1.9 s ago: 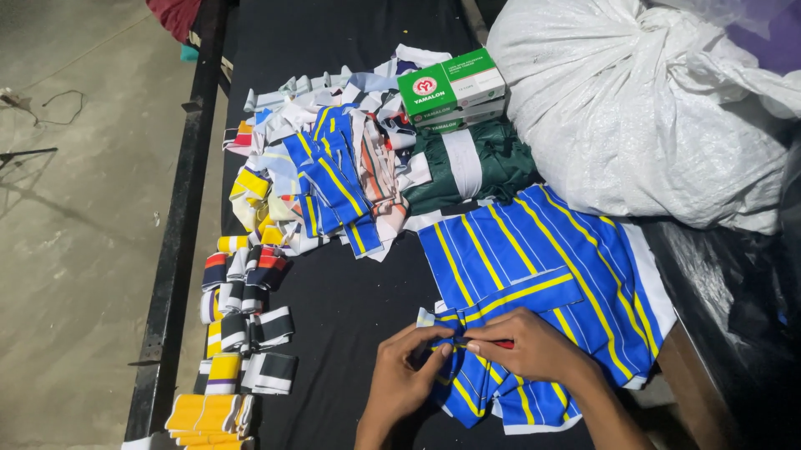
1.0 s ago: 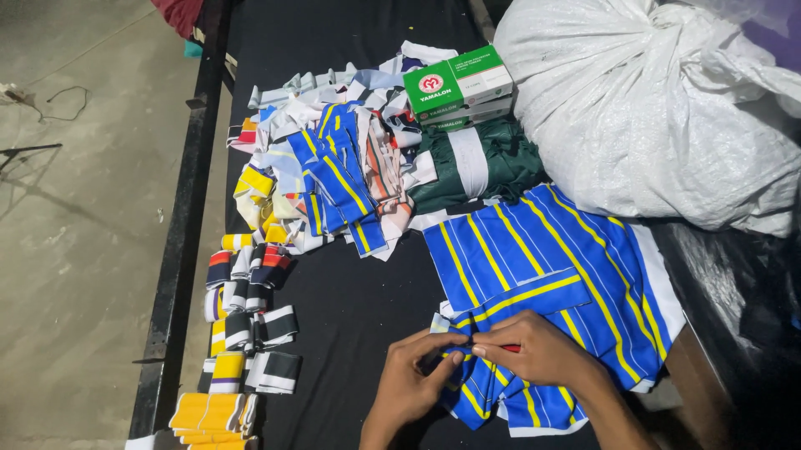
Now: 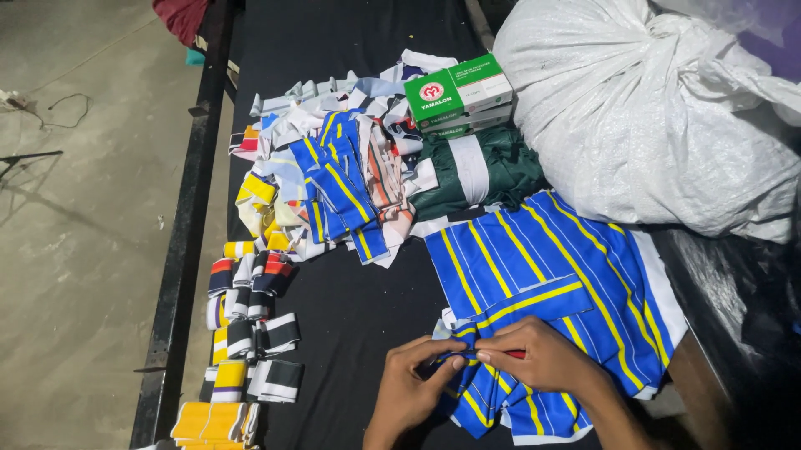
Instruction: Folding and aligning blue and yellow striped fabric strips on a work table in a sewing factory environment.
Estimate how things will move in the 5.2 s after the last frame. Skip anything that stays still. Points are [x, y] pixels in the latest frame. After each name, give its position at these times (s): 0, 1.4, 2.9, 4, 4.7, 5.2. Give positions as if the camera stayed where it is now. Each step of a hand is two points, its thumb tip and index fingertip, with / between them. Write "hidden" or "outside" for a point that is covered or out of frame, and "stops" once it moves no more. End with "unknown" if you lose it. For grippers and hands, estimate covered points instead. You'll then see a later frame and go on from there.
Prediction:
right hand: [476, 358]/[469, 359] [472, 356]/[486, 372] [475, 359]/[468, 359] [474, 355]/[478, 365] [474, 356]/[498, 370] [472, 356]/[486, 372]

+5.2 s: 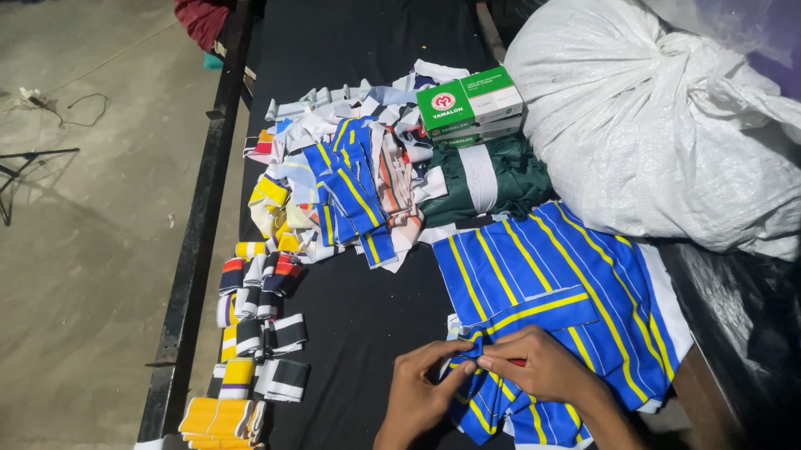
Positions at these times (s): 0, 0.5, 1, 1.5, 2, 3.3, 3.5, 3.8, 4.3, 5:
left hand: [475, 364]/[473, 347] [435, 343]/[453, 330] [460, 355]/[465, 344] [467, 360]/[468, 350] [473, 364]/[474, 350] stops
right hand: [477, 362]/[490, 378] [482, 361]/[472, 352] [482, 362]/[471, 353] [480, 363]/[473, 360] [478, 365]/[475, 373] [481, 365]/[474, 366] [482, 364]/[476, 365] [479, 365]/[507, 379] [479, 365]/[503, 381] [477, 366]/[490, 381]

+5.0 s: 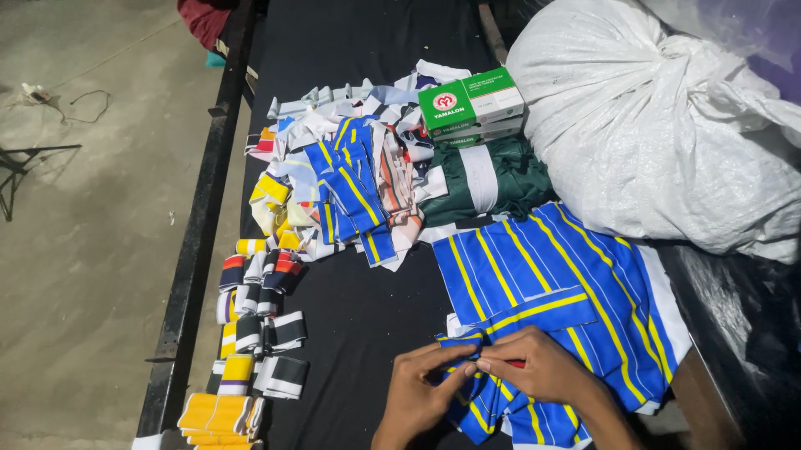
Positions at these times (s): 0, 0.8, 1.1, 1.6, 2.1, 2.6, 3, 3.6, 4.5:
left hand: [475, 365]/[475, 347] [471, 360]/[473, 346] [460, 354]/[466, 348] [462, 352]/[460, 349] [463, 356]/[463, 348] [466, 359]/[466, 345] [469, 362]/[470, 344] [475, 365]/[476, 350] [475, 368]/[478, 351]
right hand: [475, 364]/[488, 379] [480, 361]/[471, 360] [483, 361]/[472, 349] [484, 359]/[474, 347] [483, 362]/[472, 348] [481, 364]/[471, 356] [482, 364]/[479, 370] [479, 364]/[503, 379] [479, 366]/[507, 379]

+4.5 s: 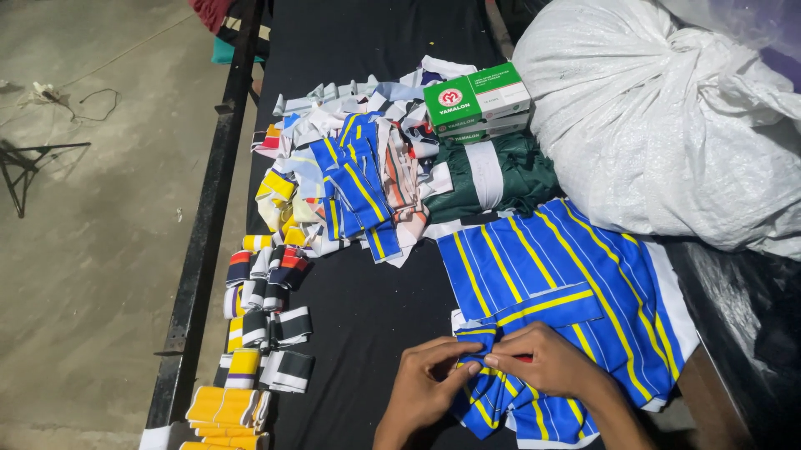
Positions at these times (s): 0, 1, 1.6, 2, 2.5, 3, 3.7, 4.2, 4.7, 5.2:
right hand: [484, 362]/[511, 375] [485, 361]/[476, 361] [482, 362]/[506, 377] [481, 363]/[506, 379] [485, 362]/[497, 379] [485, 363]/[477, 367] [481, 363]/[487, 377] [480, 361]/[486, 376] [481, 361]/[499, 377] [483, 365]/[471, 352]

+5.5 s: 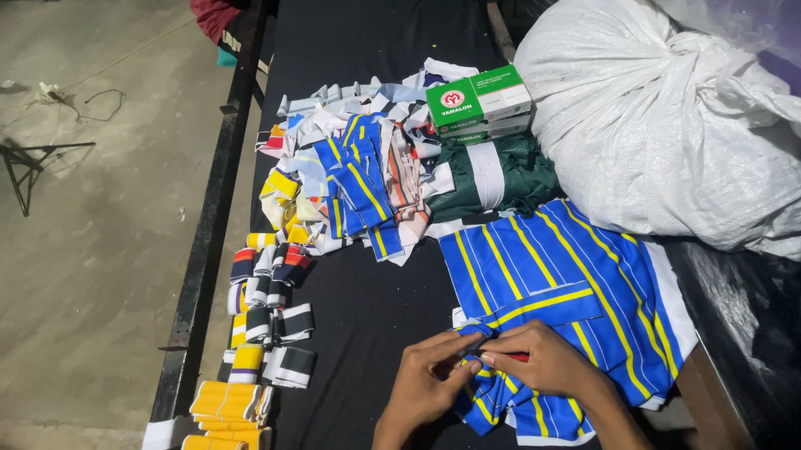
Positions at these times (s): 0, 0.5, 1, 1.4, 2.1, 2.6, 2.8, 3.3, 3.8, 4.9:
red-handled thread snips: [507, 355] [506, 355] [504, 351] [497, 349] [485, 353] hidden hidden hidden [481, 348] [497, 343]
narrow blue fabric strip with one yellow stripe: [491, 328] [490, 328] [487, 327] [467, 316] [449, 362] [425, 331] [449, 326] [507, 325] [386, 324] [359, 185]
wide blue fabric strip with two yellow stripes: [488, 396] [487, 397] [481, 394] [474, 388] [478, 397] [478, 397] [478, 397] [478, 397] [478, 397] [488, 378]
left hand: [479, 363]/[482, 334] [484, 365]/[485, 336] [456, 344]/[461, 325] [368, 328]/[360, 298] [343, 369]/[399, 371] [272, 363]/[307, 344] [375, 358]/[373, 366] [450, 363]/[464, 341] [388, 303]/[393, 295] [475, 347]/[466, 341]
right hand: [480, 360]/[476, 366] [480, 356]/[501, 374] [482, 359]/[472, 344] [488, 356]/[475, 345] [447, 369]/[452, 305] [537, 337]/[518, 298] [547, 331]/[504, 280] [565, 300]/[543, 270] [501, 357]/[484, 342] [516, 348]/[503, 339]

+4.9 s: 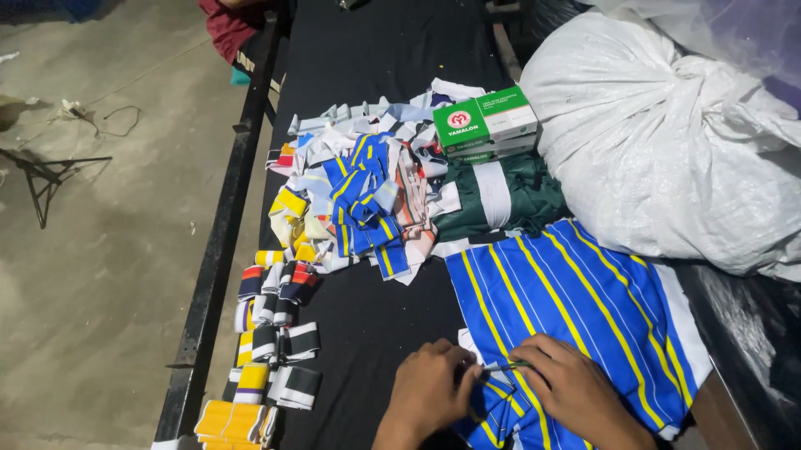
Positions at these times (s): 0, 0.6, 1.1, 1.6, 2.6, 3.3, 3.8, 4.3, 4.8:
red-handled thread snips: [503, 365] [509, 346] [511, 379] [540, 377] [534, 397] [537, 385] [534, 374] [535, 351] [525, 357]
wide blue fabric strip with two yellow stripes: [493, 404] [481, 387] [457, 389] [455, 388] [483, 398] [482, 399] [486, 400] [479, 376] [473, 385]
left hand: [481, 369]/[471, 362] [469, 370]/[466, 364] [426, 355]/[432, 351] [355, 335]/[359, 324] [514, 417]/[504, 352] [507, 412]/[499, 358] [492, 396]/[482, 381] [489, 387]/[478, 381] [458, 388]/[491, 395]
right hand: [523, 370]/[510, 361] [517, 351]/[503, 335] [486, 398]/[485, 379] [515, 394]/[503, 374] [515, 424]/[492, 404] [514, 408]/[512, 396] [508, 391]/[505, 387] [506, 362]/[500, 352] [504, 367]/[494, 360]

